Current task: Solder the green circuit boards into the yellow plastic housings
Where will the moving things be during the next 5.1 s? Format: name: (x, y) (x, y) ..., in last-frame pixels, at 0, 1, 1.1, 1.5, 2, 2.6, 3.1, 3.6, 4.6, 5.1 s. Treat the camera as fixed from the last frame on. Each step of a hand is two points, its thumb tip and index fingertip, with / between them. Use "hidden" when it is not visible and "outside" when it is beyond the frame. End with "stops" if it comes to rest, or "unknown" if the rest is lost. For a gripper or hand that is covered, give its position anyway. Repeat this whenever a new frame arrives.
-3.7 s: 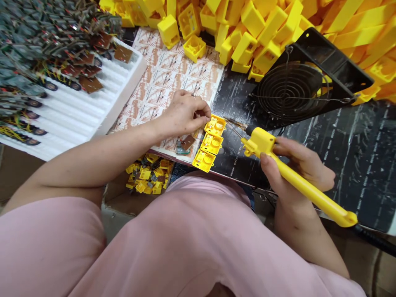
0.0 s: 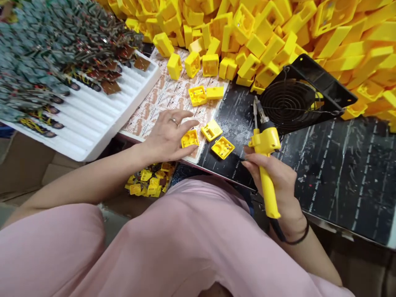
yellow soldering gun: (265, 153) (275, 153) (272, 151) (261, 147) (243, 139) (241, 138) (257, 141) (257, 140) (263, 141) (210, 130)
yellow plastic housing: (190, 139) (191, 146) (191, 146) (190, 140) (188, 134) (197, 146) (201, 145) stops
yellow plastic housing: (212, 130) (212, 130) (216, 139) (215, 142) (213, 149) stops
yellow plastic housing: (223, 148) (223, 148) (223, 148) (236, 157) (227, 154) (226, 156) (227, 155) (228, 154) (227, 156) (231, 157)
yellow plastic housing: (215, 92) (219, 98) (219, 102) stops
bunch of green circuit boards: hidden hidden hidden hidden hidden hidden hidden (120, 40) (179, 92) (179, 92)
green circuit board with wires: hidden hidden hidden hidden hidden hidden hidden hidden (177, 136) (173, 144)
left hand: (198, 146)/(199, 123) (234, 130)/(223, 118) (230, 132)/(219, 118) (227, 142)/(218, 115) (183, 137)/(203, 126) (188, 133)/(201, 115) (135, 43)/(129, 32) (119, 30)/(116, 21) (169, 130)/(182, 128) (164, 135)/(158, 137)
right hand: (240, 163)/(243, 156) (234, 173)/(248, 156) (238, 170)/(248, 156) (227, 166)/(239, 148) (217, 159)/(227, 141) (220, 158)/(222, 141) (234, 150)/(237, 139) (237, 146)/(237, 140) (236, 154)/(236, 143) (195, 151)/(194, 140)

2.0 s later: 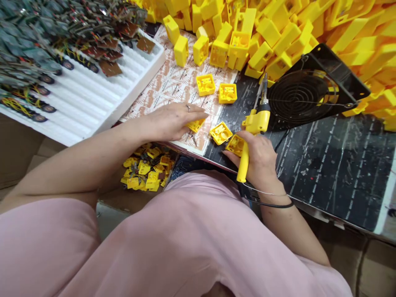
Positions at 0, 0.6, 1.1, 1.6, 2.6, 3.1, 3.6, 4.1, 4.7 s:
yellow soldering gun: (252, 130) (252, 130) (266, 133) (267, 132) (275, 132) (219, 120) (247, 139) (289, 168) (283, 162)
yellow plastic housing: (196, 124) (204, 136) (208, 136) stops
yellow plastic housing: (236, 145) (236, 147) (236, 147) (238, 146) (239, 146) (244, 147) stops
bunch of green circuit boards: hidden hidden hidden (120, 15) (187, 78) stops
green circuit board with wires: hidden hidden hidden hidden (183, 126) (178, 135) (192, 138) stops
left hand: (189, 127)/(209, 117) (194, 123)/(209, 105) (140, 18)/(131, 5) outside (176, 119)/(189, 117) (169, 125)/(162, 127) (193, 128)/(194, 132) (192, 130)/(192, 134) (188, 132)/(188, 137)
right hand: (224, 150)/(236, 132) (227, 150)/(232, 132) (241, 142)/(246, 130) (244, 139)/(246, 131) (244, 146)/(248, 133) (202, 142)/(202, 130) unknown

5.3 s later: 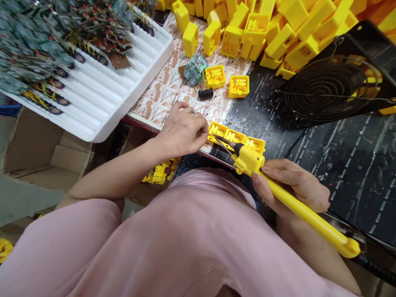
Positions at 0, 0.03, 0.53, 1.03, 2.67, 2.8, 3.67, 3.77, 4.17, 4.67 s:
yellow soldering gun: (266, 179) (266, 180) (263, 178) (286, 172) (278, 171) (279, 171) (273, 168) (269, 169) (260, 167) (302, 161)
left hand: (204, 131)/(202, 135) (204, 131)/(202, 135) (205, 130)/(202, 132) (207, 129)/(200, 132) (205, 129)/(200, 134) (206, 129)/(200, 134) (208, 122)/(209, 127) (209, 122)/(207, 127) stops
right hand: (252, 172)/(261, 173) (251, 171)/(260, 173) (247, 168)/(255, 174) (264, 165)/(277, 158) (262, 167)/(291, 152) (262, 165)/(295, 149) (259, 165)/(278, 146) (257, 167)/(272, 157) (246, 166)/(254, 170) (295, 166)/(320, 137)

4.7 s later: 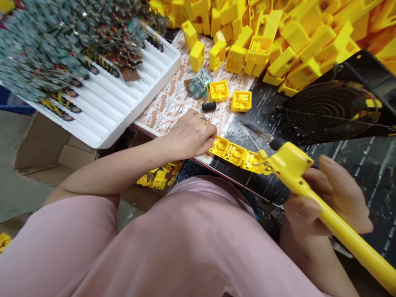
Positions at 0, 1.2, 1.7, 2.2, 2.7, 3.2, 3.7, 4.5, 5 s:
yellow soldering gun: (300, 183) (247, 137) (271, 171) (302, 212) (277, 214) (278, 215) (288, 213) (302, 211) (286, 217)
green circuit board with wires: hidden (193, 109) (193, 115) (192, 119) (192, 124) (192, 123) (191, 124) (195, 130) (192, 127)
left hand: (209, 136)/(206, 139) (229, 87)/(219, 94) (221, 141)/(221, 145) (220, 147)/(218, 151) (220, 148)/(216, 151) (221, 149)/(218, 151) (221, 148)/(219, 149) (223, 157)/(218, 158) (224, 150)/(217, 151)
right hand: (294, 187)/(319, 160) (222, 156)/(227, 144) unknown

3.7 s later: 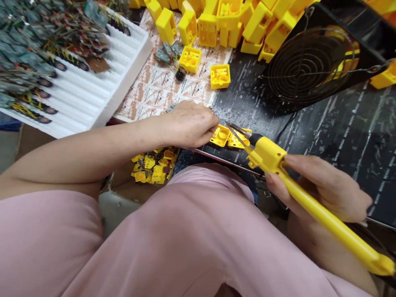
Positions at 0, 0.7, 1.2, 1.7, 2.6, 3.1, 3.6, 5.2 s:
yellow soldering gun: (271, 180) (285, 175) (270, 184) (282, 180) (284, 170) (284, 168) hidden (292, 171)
green circuit board with wires: (172, 108) (174, 113) (173, 111) (174, 110) (176, 112) (196, 125) hidden hidden
left hand: (207, 130)/(206, 131) (208, 137)/(205, 140) (209, 131)/(204, 134) (208, 132)/(205, 133) (198, 151)/(197, 144) (193, 118)/(199, 111) (209, 121)/(209, 124) (210, 126)/(206, 131)

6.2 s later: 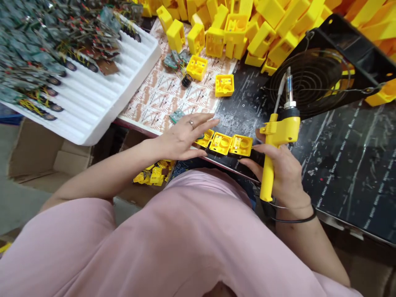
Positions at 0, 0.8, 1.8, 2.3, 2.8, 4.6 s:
yellow soldering gun: (278, 139) (268, 130) (240, 111) (237, 109) (315, 178) (340, 152)
yellow plastic housing: (221, 144) (221, 144) (223, 128) (219, 130) (225, 130) (225, 130)
yellow plastic housing: (241, 146) (241, 140) (215, 153) stops
green circuit board with wires: (178, 118) (197, 127) (199, 131) (199, 135) hidden hidden
left hand: (206, 153)/(218, 118) (181, 126)/(185, 128) (207, 115)/(207, 118) (206, 122)/(211, 124) (209, 126)/(208, 131) (213, 127)/(210, 132)
right hand: (243, 160)/(253, 149) (238, 150)/(246, 137) (212, 134)/(219, 119) (217, 123)/(216, 118) (306, 177)/(327, 151) (355, 153)/(346, 130)

